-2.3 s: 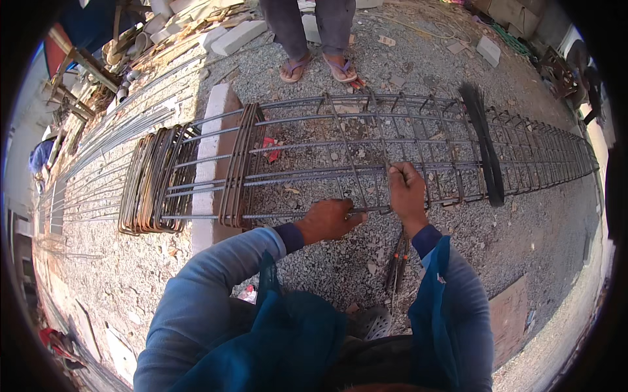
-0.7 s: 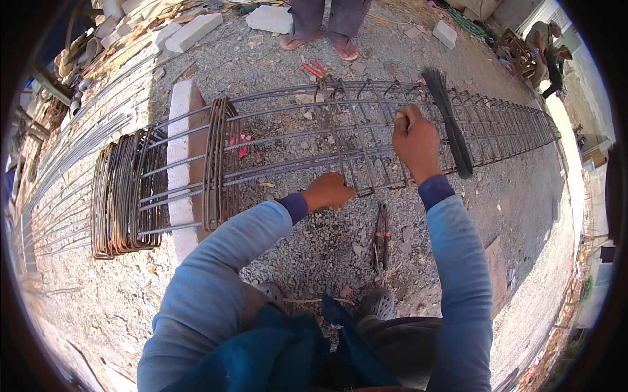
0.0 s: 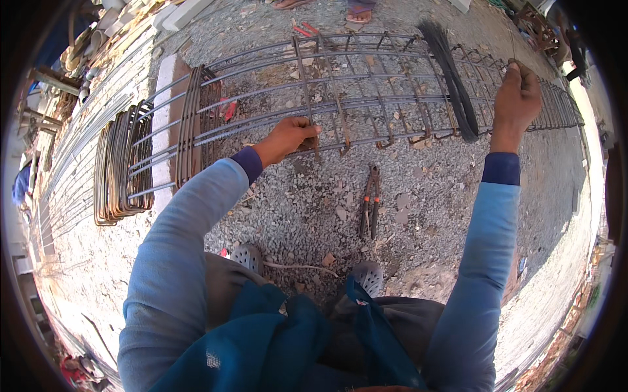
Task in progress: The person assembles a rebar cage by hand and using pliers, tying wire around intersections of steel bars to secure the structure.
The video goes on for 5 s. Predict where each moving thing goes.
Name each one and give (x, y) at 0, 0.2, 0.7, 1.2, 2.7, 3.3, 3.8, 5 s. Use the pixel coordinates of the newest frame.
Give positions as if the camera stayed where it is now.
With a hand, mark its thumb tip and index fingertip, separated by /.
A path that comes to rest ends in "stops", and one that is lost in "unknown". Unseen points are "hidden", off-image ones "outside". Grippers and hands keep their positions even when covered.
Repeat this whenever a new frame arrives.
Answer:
thin tie wire: (513, 51) (513, 64) hidden (324, 24) (334, 34) (325, 35) (230, 39) (341, 93)
rectangular steel stirrup: (305, 93) (306, 92) (301, 91) (284, 129) stops
left hand: (321, 127)/(317, 136) (323, 128)/(319, 136) (322, 128)/(315, 137) (293, 42)/(304, 24) (286, 27)/(312, 30) (302, 28)/(322, 32) (217, 27)/(227, 27) (316, 73)/(327, 77)
right hand: (512, 66)/(510, 62) (516, 81)/(515, 77) unknown

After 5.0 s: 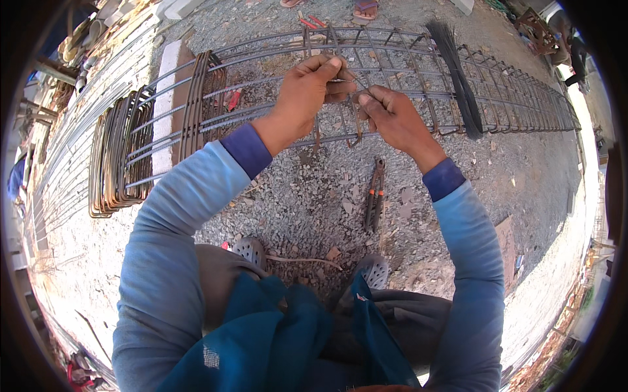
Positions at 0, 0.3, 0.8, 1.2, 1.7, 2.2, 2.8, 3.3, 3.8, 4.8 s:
thin tie wire: (357, 83) (343, 90) (342, 92) (351, 96) (347, 110) (336, 126) (327, 144) (329, 149) (311, 144) (319, 147)
rectangular steel stirrup: (314, 122) (314, 122) (314, 122) (315, 85) (308, 86) (300, 83) stops
left hand: (334, 61)/(344, 67) (328, 74)/(336, 81) (327, 83)/(329, 90) (325, 115)/(322, 120) (319, 121)/(319, 123) (315, 121)/(312, 125) (334, 156)/(329, 167) (327, 167)/(328, 173) (327, 175)/(325, 177) (324, 165)/(315, 171)
right hand: (363, 103)/(359, 100) (365, 101)/(356, 88) (366, 95)/(358, 86) (375, 101)/(365, 94) (368, 114)/(357, 108) (354, 128)/(348, 125) (341, 134)/(340, 135) (342, 137)/(345, 137) (323, 136)/(328, 139) (317, 140)/(336, 139)

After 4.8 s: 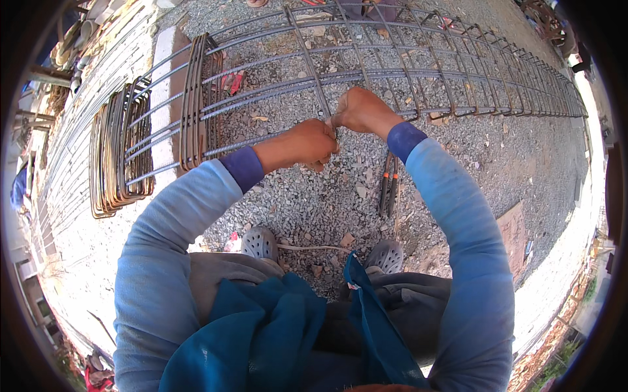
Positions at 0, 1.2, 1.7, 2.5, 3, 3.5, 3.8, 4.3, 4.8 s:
left hand: (339, 150)/(329, 155) (325, 119)/(323, 123) (316, 128)/(317, 126) (320, 119)/(317, 118) (335, 112)/(319, 136) (331, 118)/(325, 136) (331, 121)/(326, 136) (341, 120)/(322, 136) (338, 114)/(317, 133)
right hand: (330, 122)/(350, 121) (332, 133)/(338, 126) (328, 134)/(337, 128) (329, 132)/(332, 129) (329, 138)/(335, 127) (340, 152)/(342, 151) (342, 154)/(344, 153) (345, 130)/(347, 133) (354, 189)/(344, 194)

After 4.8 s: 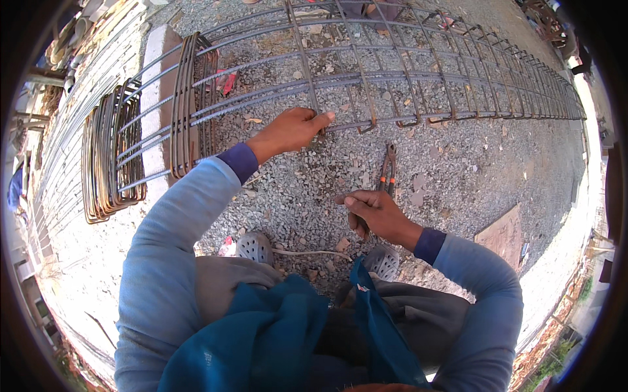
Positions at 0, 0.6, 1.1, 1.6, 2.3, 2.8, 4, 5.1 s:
orange-and-black pliers: (388, 178) (387, 181) (385, 194) (371, 167) (360, 170) (341, 189) (371, 192) (367, 195)
thin tie wire: (327, 142) (324, 141) (326, 144) (330, 142) (335, 137) (339, 158) (342, 145) (342, 149)
left hand: (332, 118)/(310, 137) (329, 154)/(306, 173) (330, 153)/(334, 162) (333, 159)/(332, 166) (329, 141)/(329, 129) (335, 158)/(337, 153) (371, 191)/(384, 171) (314, 105)/(328, 109)
right hand: (349, 196)/(338, 200) (379, 190)/(400, 179) (383, 201)/(387, 199) (372, 181)/(378, 165) (370, 187)/(366, 161) (342, 212)/(353, 177) (386, 230)/(399, 179) (364, 229)/(373, 225)

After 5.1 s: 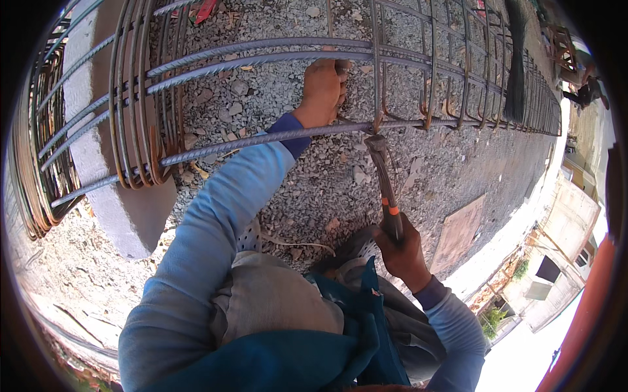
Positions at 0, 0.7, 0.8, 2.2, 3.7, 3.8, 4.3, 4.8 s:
orange-and-black pliers: (388, 196) (369, 194) (368, 190) (329, 179) (316, 178) stops
thin tie wire: (355, 122) (350, 125) (351, 124) (319, 145) (341, 138) (355, 125) (343, 131) (355, 132)
rectangular steel stirrup: hidden hidden hidden (170, 76) (170, 76) (213, 33) (260, 18) (244, 41)
small bunch of steel stirrups: (129, 96) (129, 96) (129, 96) (129, 96) (129, 96) (129, 96) (129, 96) (97, 63)
left hand: (330, 59)/(346, 67) (330, 61)/(342, 74) (330, 62)/(341, 75) (317, 152)/(322, 153) (257, 186)/(263, 181) (229, 161)/(220, 148) (258, 103)/(251, 59) (136, 76)/(127, 46)
right hand: (378, 231)/(385, 226) (352, 213)/(361, 210) (349, 217)/(357, 213) (329, 212)/(322, 198) (348, 163)/(334, 162) (357, 160)/(343, 160) (352, 163)/(337, 164) (361, 166)/(346, 166)

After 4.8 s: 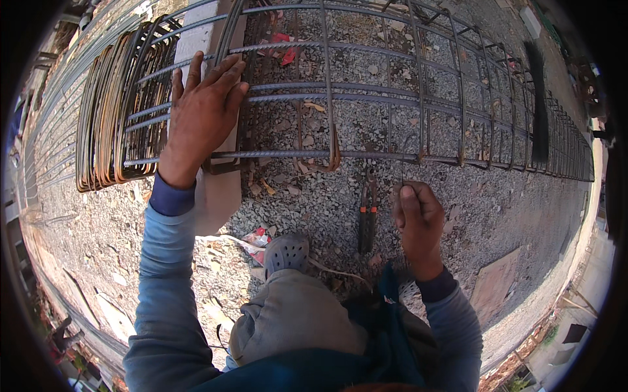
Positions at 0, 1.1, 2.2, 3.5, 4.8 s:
thin tie wire: (403, 162) (409, 173) (376, 157) (353, 165) (361, 157)
rectangular steel stirrup: (328, 83) (352, 77) (355, 81) (355, 81) (355, 65)
small bunch of steel stirrups: (222, 64) (219, 76) stops
left hand: (245, 87)/(239, 63) (362, 119)/(350, 127) (365, 192)/(359, 175) (345, 174)/(343, 170) (362, 147)/(332, 151)
right hand: (407, 188)/(395, 190) (412, 192)/(402, 193) (401, 159)/(402, 154) (349, 170)/(362, 158) (356, 166)/(363, 166)

